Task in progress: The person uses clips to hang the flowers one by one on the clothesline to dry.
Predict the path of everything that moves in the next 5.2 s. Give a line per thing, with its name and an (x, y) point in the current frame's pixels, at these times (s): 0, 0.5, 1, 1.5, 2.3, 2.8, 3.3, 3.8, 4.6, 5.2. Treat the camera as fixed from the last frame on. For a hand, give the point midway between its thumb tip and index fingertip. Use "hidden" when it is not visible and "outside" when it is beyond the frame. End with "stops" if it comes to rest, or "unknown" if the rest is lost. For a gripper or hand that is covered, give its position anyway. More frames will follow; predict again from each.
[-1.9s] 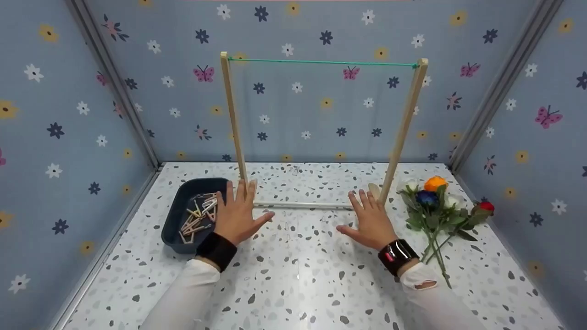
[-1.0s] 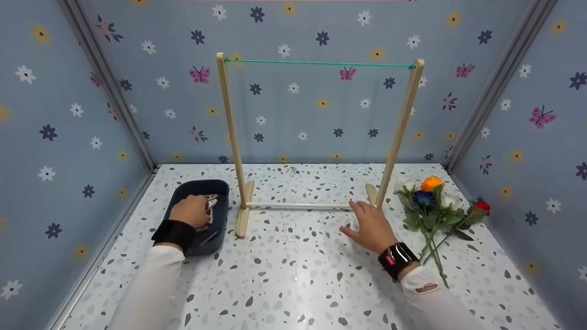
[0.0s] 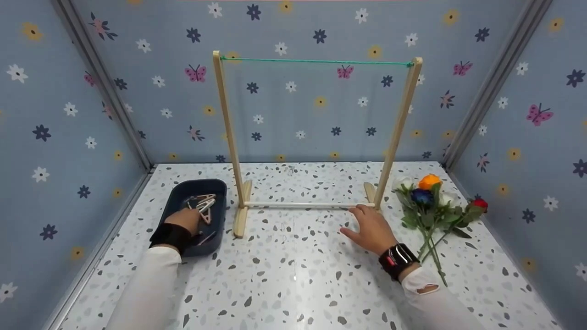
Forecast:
pale pink clothes clip: hidden hidden (233, 192) (288, 215) (304, 228) (304, 227) (296, 216) (290, 213) (285, 211) (280, 208)
orange rose: (429, 196) (429, 196) (429, 196) (429, 196) (429, 196) (429, 196) (429, 196) (429, 196) (429, 199) (441, 204)
left hand: (191, 223) (199, 210) (232, 192) (281, 211) (301, 224) (299, 224) (287, 214) (279, 212) (274, 211) (268, 207)
right hand: (338, 215) (338, 216) (334, 216) (312, 215) (305, 226) (306, 225) (348, 213) (400, 231) (417, 246) (403, 226)

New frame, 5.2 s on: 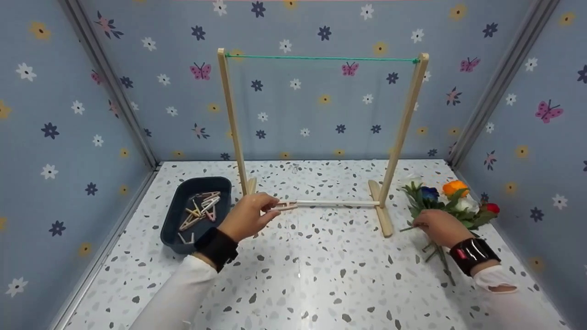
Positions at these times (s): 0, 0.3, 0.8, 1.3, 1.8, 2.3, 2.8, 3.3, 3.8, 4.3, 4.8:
pale pink clothes clip: (284, 205) (283, 204) (283, 204) (283, 204) (281, 203) (281, 199) (282, 186) (272, 159) (257, 116) (265, 91) (308, 80)
orange rose: (447, 202) (450, 199) (446, 195) (445, 194) (446, 193) (446, 186) (387, 170) (363, 185) (326, 171) (321, 160) (335, 152)
left hand: (273, 205) (272, 204) (271, 205) (271, 205) (271, 204) (269, 199) (270, 186) (258, 160) (243, 119) (251, 95) (293, 82)
right hand: (408, 224) (405, 214) (400, 202) (398, 200) (399, 198) (393, 182) (374, 160) (343, 145) (314, 128) (312, 116) (330, 107)

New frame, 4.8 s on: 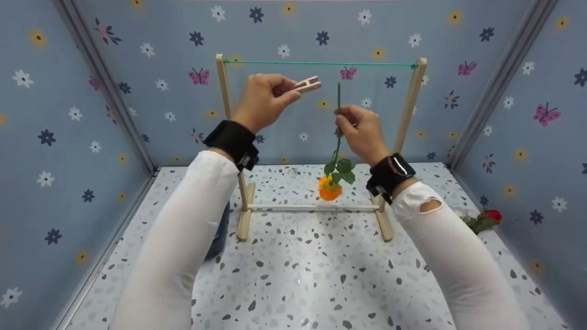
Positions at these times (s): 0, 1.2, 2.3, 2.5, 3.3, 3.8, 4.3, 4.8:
pale pink clothes clip: (306, 85) (382, 58) (396, 56) stops
orange rose: (335, 158) (383, 138) (386, 125) stops
left hand: (292, 87) (356, 60) (371, 55) (368, 54) (370, 56) (370, 57) (373, 55) (373, 52)
right hand: (329, 112) (374, 90) (376, 87) stops

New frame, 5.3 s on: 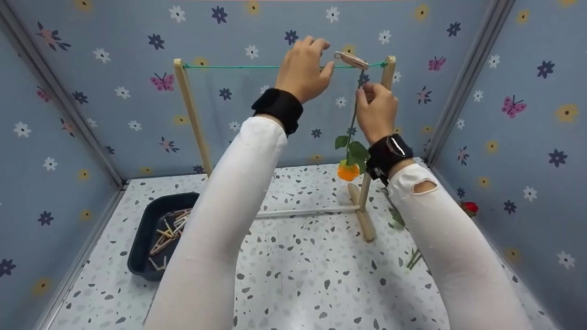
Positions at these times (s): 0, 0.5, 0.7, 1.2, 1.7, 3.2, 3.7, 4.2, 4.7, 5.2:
orange rose: (350, 137) (367, 154) stops
wooden clothesline rack: (293, 213) (293, 213) (293, 213) (293, 213) (293, 213) (300, 233) (301, 238) stops
left hand: (324, 51) (266, 78) (226, 95) (184, 141) (206, 172) (207, 196) (207, 202) (204, 198) (190, 208) (171, 224)
right hand: (354, 84) (370, 102) (375, 113) (373, 141) (360, 166) (372, 192) (374, 197) (373, 199) (399, 209) (401, 245)

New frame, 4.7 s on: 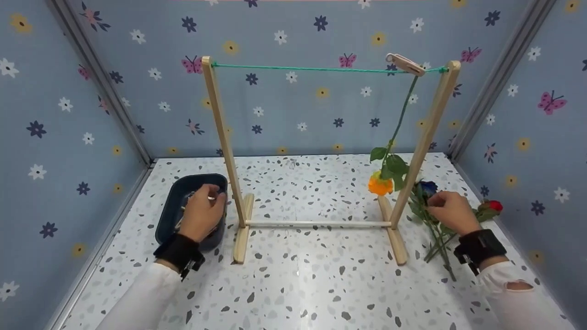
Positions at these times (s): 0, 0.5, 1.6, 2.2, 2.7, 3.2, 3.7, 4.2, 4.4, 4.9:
pale pink clothes clip: hidden hidden hidden hidden (193, 196) (191, 191) (191, 190) (207, 194) (212, 200) (243, 202)
white rose: (455, 211) (455, 211) (452, 214) (453, 214) (453, 213) (463, 209) (451, 233) (425, 228) (413, 228) (391, 219)
left hand: (215, 186) (196, 201) (182, 209) (184, 212) (188, 198) (185, 187) (189, 187) (208, 195) (214, 201) (242, 197)
right hand: (419, 202) (419, 237) (422, 252) (422, 251) (415, 244) (413, 218) (414, 199) (405, 192) (397, 190) (382, 180)

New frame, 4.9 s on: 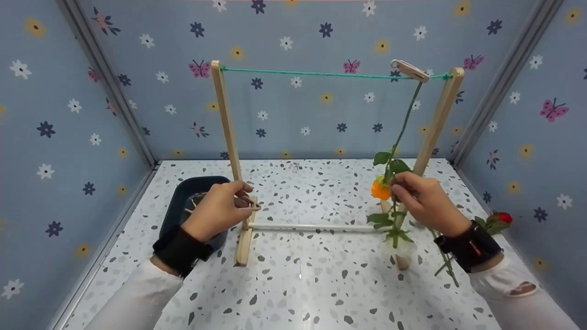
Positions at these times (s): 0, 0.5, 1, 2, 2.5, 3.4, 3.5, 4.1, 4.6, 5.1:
pale pink clothes clip: (249, 204) (278, 192) (303, 152) (352, 76) (358, 71) (372, 71) (372, 71) (376, 76) stops
white rose: (394, 223) (380, 209) (361, 183) (373, 152) (374, 146) (371, 139) stops
left hand: (246, 199) (273, 189) (296, 153) (341, 74) (351, 68) (363, 67) (365, 66) stops
right hand: (385, 184) (372, 172) (365, 147) (370, 100) (371, 96) (372, 90) stops

